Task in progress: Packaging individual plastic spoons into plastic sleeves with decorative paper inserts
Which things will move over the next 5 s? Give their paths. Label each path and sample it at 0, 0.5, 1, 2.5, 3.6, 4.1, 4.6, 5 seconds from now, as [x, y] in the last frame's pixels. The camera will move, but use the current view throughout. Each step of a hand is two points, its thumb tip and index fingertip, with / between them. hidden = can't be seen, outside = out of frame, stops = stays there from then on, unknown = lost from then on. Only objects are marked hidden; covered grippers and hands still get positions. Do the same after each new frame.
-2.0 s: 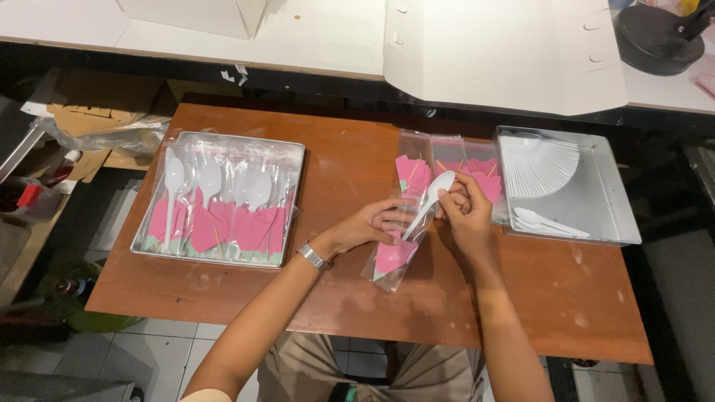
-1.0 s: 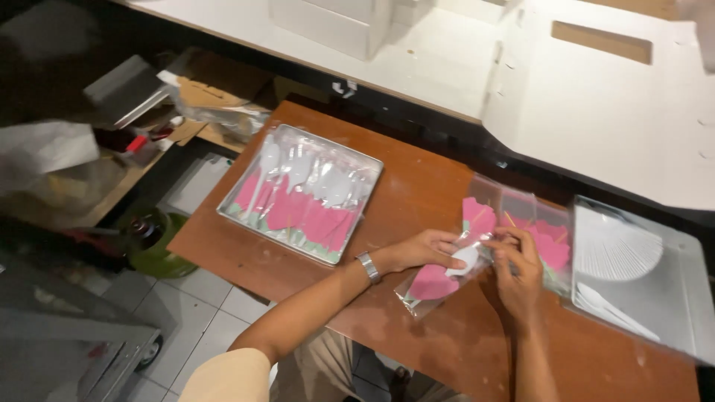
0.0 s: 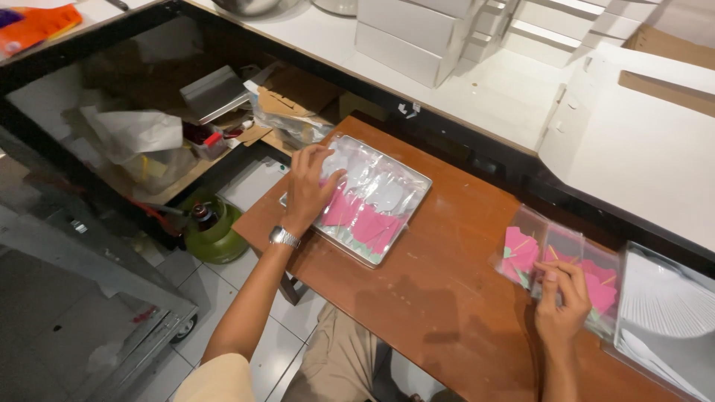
clear sleeve with pink paper tulip: [521, 247] [518, 243] [480, 258] [474, 290] [477, 296] [473, 295] [477, 291] [449, 259]
white plastic spoon: hidden hidden hidden [607, 284] [546, 275] [510, 286] [495, 287] [455, 251]
wooden toothpick: [545, 266] hidden hidden hidden hidden [563, 253] [560, 250] [552, 257]
left hand: [347, 174]/[337, 155] [497, 254]/[502, 253] [502, 223]/[488, 221] [517, 278]/[521, 266] [523, 282]/[528, 275] [521, 282]/[526, 273] [519, 288]/[526, 269] [476, 252]/[482, 218]
right hand: [551, 271]/[537, 267] [501, 277]/[506, 266] [504, 271]/[498, 276] [653, 291]/[662, 288] [571, 268]/[582, 253] [547, 262]/[544, 268] [558, 267]/[539, 263] [567, 272]/[543, 268]

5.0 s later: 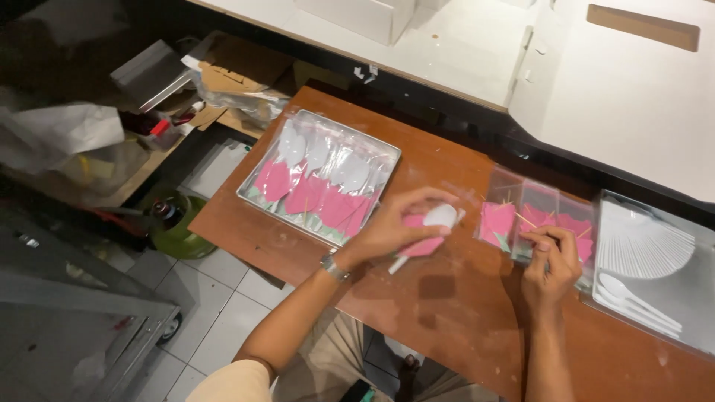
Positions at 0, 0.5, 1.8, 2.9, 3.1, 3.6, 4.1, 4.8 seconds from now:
clear sleeve with pink paper tulip: [423, 237] [315, 180] stops
white plastic spoon: [429, 229] hidden [324, 164] stops
clear sleeve with pink paper tulip: [498, 214] [498, 214] [448, 234] [453, 259] [455, 270] [453, 275] stops
white plastic spoon: hidden hidden hidden [705, 282] [602, 246] [533, 236] [514, 238] [510, 243]
left hand: [450, 232]/[454, 192] [331, 163]/[318, 114] [465, 195]/[463, 200] [482, 234]/[481, 226] [491, 247]/[492, 237] [492, 253]/[493, 243] [488, 248]/[495, 241] [484, 249]/[490, 245]
right hand: [544, 237]/[521, 234] [535, 238]/[511, 239] [487, 245]/[479, 253] [699, 275]/outside [635, 251]/[642, 248] [553, 233]/[565, 220] [532, 235]/[552, 215] [522, 236]/[535, 219]

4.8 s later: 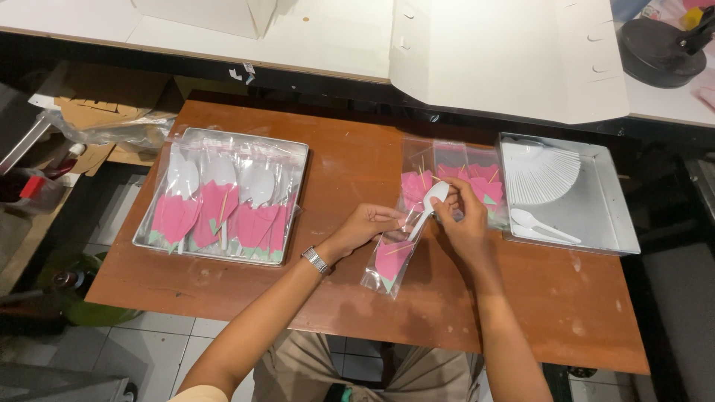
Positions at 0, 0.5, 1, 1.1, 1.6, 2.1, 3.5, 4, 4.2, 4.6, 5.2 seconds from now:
clear sleeve with pink paper tulip: [392, 256] [390, 253] [303, 211] [264, 197] [230, 215] [241, 213] stops
white plastic spoon: [428, 209] [403, 237] [304, 189] [266, 177] [254, 184] [244, 191] stops
clear sleeve with pink paper tulip: [417, 180] [417, 180] [417, 180] [417, 180] [417, 180] [411, 185] [374, 240] [377, 249] stops
white plastic spoon: hidden hidden hidden hidden hidden hidden [565, 186] [473, 191] [456, 191] [440, 196] [405, 219]
wooden toothpick: [441, 180] [439, 180] [432, 190] [429, 192] [432, 195] [441, 181] [442, 180] [443, 180] [444, 179] [439, 178] [437, 177]
left hand: [404, 224]/[410, 217] [403, 224]/[408, 216] [312, 198]/[303, 162] [273, 182]/[257, 146] [247, 184]/[223, 160] [399, 209]/[401, 196] [392, 200]/[396, 196] [407, 215]/[405, 204] [408, 217]/[407, 207] [409, 216]/[409, 206] [406, 211]/[409, 205]
right hand: [434, 200]/[441, 181] [425, 206]/[413, 209] [450, 201]/[433, 202] [442, 203]/[427, 206] [426, 210]/[413, 213] [405, 215]/[405, 206] [568, 188]/[566, 188] [493, 185]/[509, 177] [476, 186]/[485, 177] [458, 187]/[463, 178] [428, 192]/[427, 186]

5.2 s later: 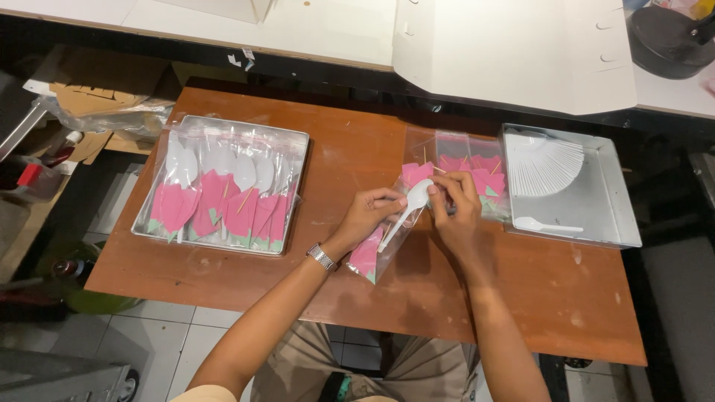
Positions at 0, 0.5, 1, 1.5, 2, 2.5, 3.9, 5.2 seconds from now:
clear sleeve with pink paper tulip: [374, 246] [379, 241] [346, 236] [163, 193] [162, 214] [169, 196] [146, 202] [158, 176]
white plastic spoon: [407, 212] [397, 226] [358, 220] [164, 161] [162, 183] [168, 165] hidden [156, 151]
wooden toothpick: [440, 170] [435, 170] [431, 178] [430, 182] [428, 181] [428, 183] [431, 182] [434, 181]
pile of sleeved spoons with pink tulips: [225, 188] [225, 188] [225, 188] [225, 188] [225, 188] [225, 188] [217, 201] [225, 180]
left hand: [407, 204]/[410, 198] [409, 212]/[408, 197] [364, 179]/[370, 175] [169, 130]/[165, 123] [174, 208]/[156, 185] [193, 196]/[173, 171] [259, 209]/[200, 140] [249, 244]/[242, 166]
right hand: [431, 185]/[429, 179] [421, 193]/[416, 183] [437, 192]/[428, 185] [436, 195]/[426, 188] [430, 197]/[420, 192] [432, 196]/[422, 191] [428, 197]/[416, 195] [427, 197]/[414, 194]

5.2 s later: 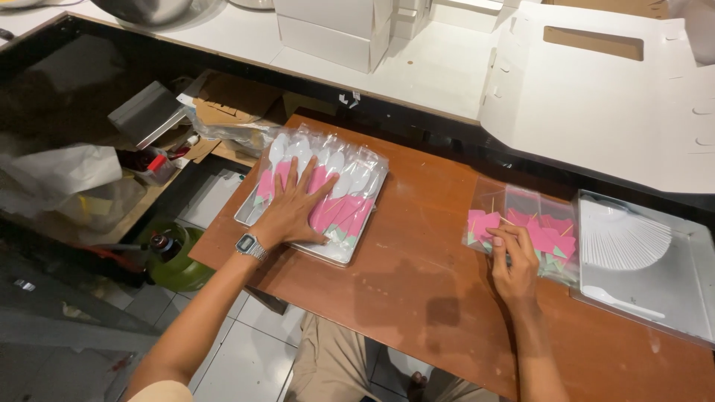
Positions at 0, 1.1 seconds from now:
left hand: [327, 245]/[337, 179] [265, 218]/[288, 156]

